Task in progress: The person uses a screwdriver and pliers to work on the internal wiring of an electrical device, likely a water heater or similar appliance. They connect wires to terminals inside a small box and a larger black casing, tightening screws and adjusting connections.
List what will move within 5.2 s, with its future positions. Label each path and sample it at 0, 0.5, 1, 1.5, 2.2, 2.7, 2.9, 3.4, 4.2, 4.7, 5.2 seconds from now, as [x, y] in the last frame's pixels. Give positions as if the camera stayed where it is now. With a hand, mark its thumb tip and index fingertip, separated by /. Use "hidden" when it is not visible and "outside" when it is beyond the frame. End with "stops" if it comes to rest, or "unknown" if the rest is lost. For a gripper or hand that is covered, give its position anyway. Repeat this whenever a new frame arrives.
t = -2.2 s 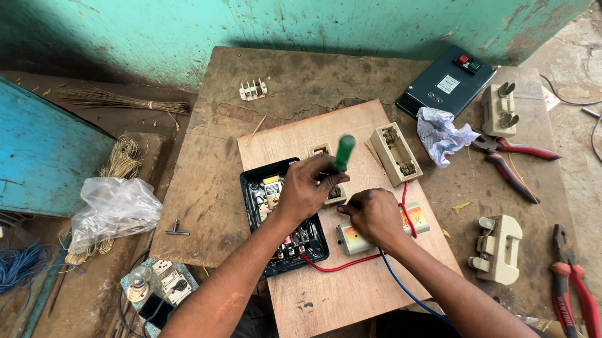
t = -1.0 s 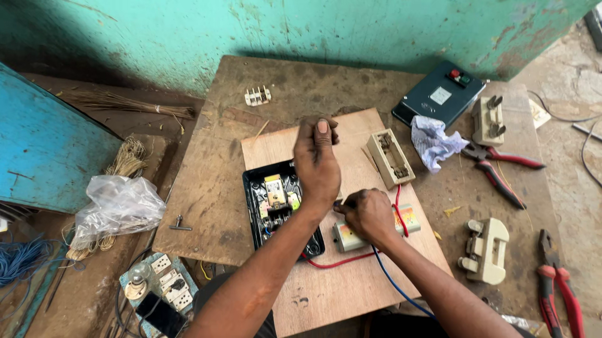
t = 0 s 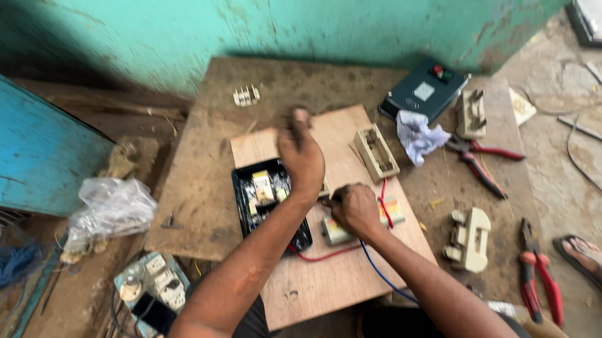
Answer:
green-handled screwdriver: [305, 146] [313, 150] [315, 160] [302, 153] [317, 175] [313, 146] [312, 174] [309, 166] [310, 160] [314, 153] [310, 149]
left hand: [307, 119]/[317, 131] [310, 127]/[314, 130] [316, 121]/[320, 139] [306, 129]/[313, 147] [332, 140]/[324, 158] [320, 130]/[327, 143] [330, 136]/[321, 159] [321, 127]/[320, 145] [316, 132]/[324, 148] [323, 138]/[328, 129] [316, 136]/[321, 130]
right hand: [326, 202]/[335, 201] [323, 203]/[332, 203] [324, 202]/[334, 202] [325, 209]/[334, 208] [324, 209]/[331, 206] [324, 209]/[333, 205] [324, 209]/[332, 205] [320, 205]/[331, 202] [320, 178]/[320, 174] [319, 170]/[322, 166] [319, 169]/[323, 163]

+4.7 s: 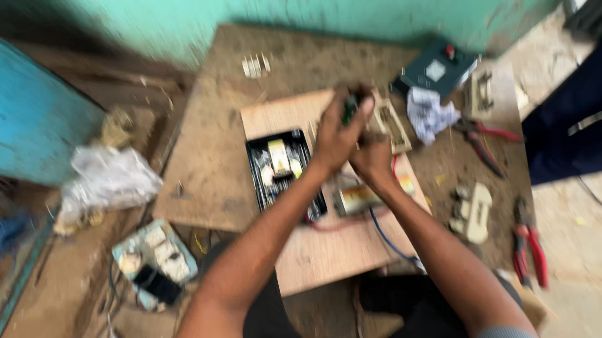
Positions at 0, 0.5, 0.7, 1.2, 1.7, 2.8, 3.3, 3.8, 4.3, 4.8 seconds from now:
green-handled screwdriver: [347, 119] [341, 116] [345, 125] [345, 118] [342, 123] [345, 130] [338, 127] [343, 125] [351, 122] [343, 119]
left hand: [361, 103]/[363, 94] [350, 102]/[352, 97] [360, 98]/[364, 100] [355, 97]/[357, 100] [351, 106]/[355, 117] [350, 93]/[352, 116] [344, 108]/[344, 123] [354, 98]/[354, 92] [364, 98]/[372, 107] [357, 104]/[364, 104]
right hand: [340, 141]/[343, 137] [340, 140]/[343, 135] [339, 149]/[341, 142] [345, 143]/[340, 147] [343, 152]/[344, 147] [343, 154]/[345, 151] [331, 168]/[330, 154] [337, 162]/[335, 148] [342, 155]/[344, 149] [340, 153]/[344, 150]

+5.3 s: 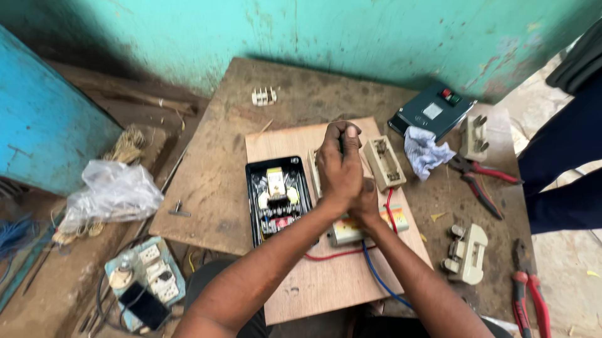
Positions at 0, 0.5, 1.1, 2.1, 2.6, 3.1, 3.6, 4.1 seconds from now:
green-handled screwdriver: [343, 148] [353, 148] [301, 141] [244, 171] [244, 163] stops
blue insulated wire: [371, 268] [371, 268] [371, 268] [350, 245] [350, 248] [314, 262] [312, 261] [333, 270]
left hand: [350, 137]/[353, 148] [359, 139]/[367, 143] [284, 111]/[290, 125] [239, 146]/[231, 133] [309, 274]/[308, 262] [302, 265]/[305, 266] [301, 258]/[304, 263] [305, 271]/[305, 274]
right hand: [340, 187]/[339, 183] [344, 184]/[345, 183] [389, 197]/[389, 187] [316, 267]/[317, 258] [316, 275]/[319, 264] [316, 265]/[316, 260] [321, 270]/[314, 254] [337, 276]/[333, 258]

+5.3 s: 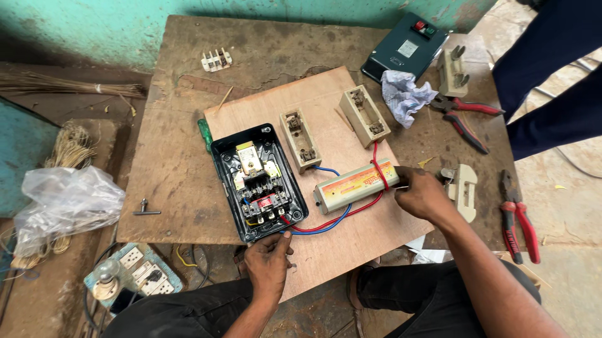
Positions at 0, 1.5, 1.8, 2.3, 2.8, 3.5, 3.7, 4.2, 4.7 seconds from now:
left hand: [288, 234]/[289, 240] [296, 243]/[301, 239] [313, 252]/[313, 239] [324, 248]/[320, 226] [312, 239]/[316, 229] [305, 243]/[314, 225] [303, 239]/[312, 225] [309, 233]/[308, 230] [340, 261]/[333, 242]
right hand: [402, 193]/[394, 170] [444, 172]/[443, 143] [416, 182]/[407, 166] [404, 191]/[390, 173] [398, 188]/[390, 175] [376, 171]/[384, 173] [376, 174]/[387, 174] [377, 174]/[388, 172] [371, 200]/[373, 192]

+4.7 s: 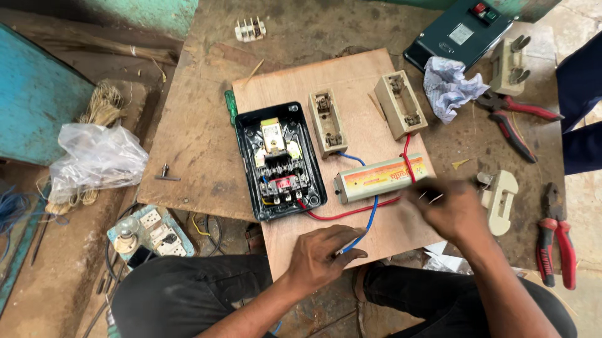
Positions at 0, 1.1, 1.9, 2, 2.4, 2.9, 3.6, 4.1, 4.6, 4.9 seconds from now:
blue insulated wire: [371, 221] [338, 217] [339, 213] [337, 214] [336, 213] [379, 237] [365, 224] stops
left hand: [363, 255]/[359, 234] [322, 210]/[335, 219] [321, 211]/[327, 223] [321, 211]/[326, 223] [322, 213]/[323, 223] [359, 265]/[374, 255] [288, 224]/[290, 206] [149, 245]/[149, 245] [232, 158]/[224, 151] [255, 140]/[244, 142]
right hand: [408, 196]/[411, 188] [345, 222]/[351, 215] [339, 215]/[346, 213] [338, 215]/[346, 214] [338, 217]/[346, 213] [392, 251]/[379, 233] [580, 171]/[582, 183] unknown

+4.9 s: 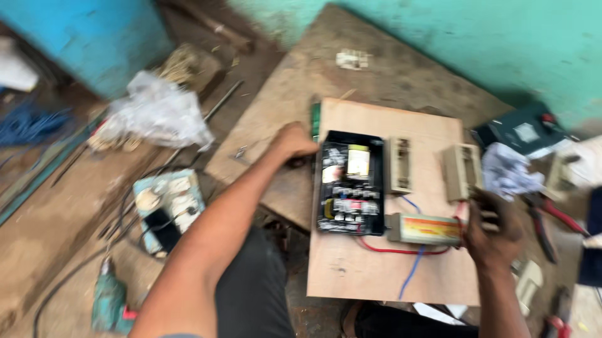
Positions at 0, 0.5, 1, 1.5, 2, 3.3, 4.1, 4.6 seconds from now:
green-handled screwdriver: [315, 136] [328, 122] [454, 150] [442, 155] [437, 156] [441, 157] [440, 162] [434, 152]
left hand: [318, 151]/[305, 149] [331, 136]/[328, 135] [426, 166]/[432, 155] [424, 168]/[431, 156] [427, 172]/[433, 163] [433, 170]/[433, 163] [426, 174]/[428, 168] [419, 178]/[417, 172]
right hand: [474, 204]/[481, 198] [485, 185]/[495, 173] [486, 129]/[541, 101] [472, 134]/[473, 124] [461, 127]/[454, 141] [467, 147]/[474, 128] [459, 155]/[465, 143] [440, 142]/[447, 141]

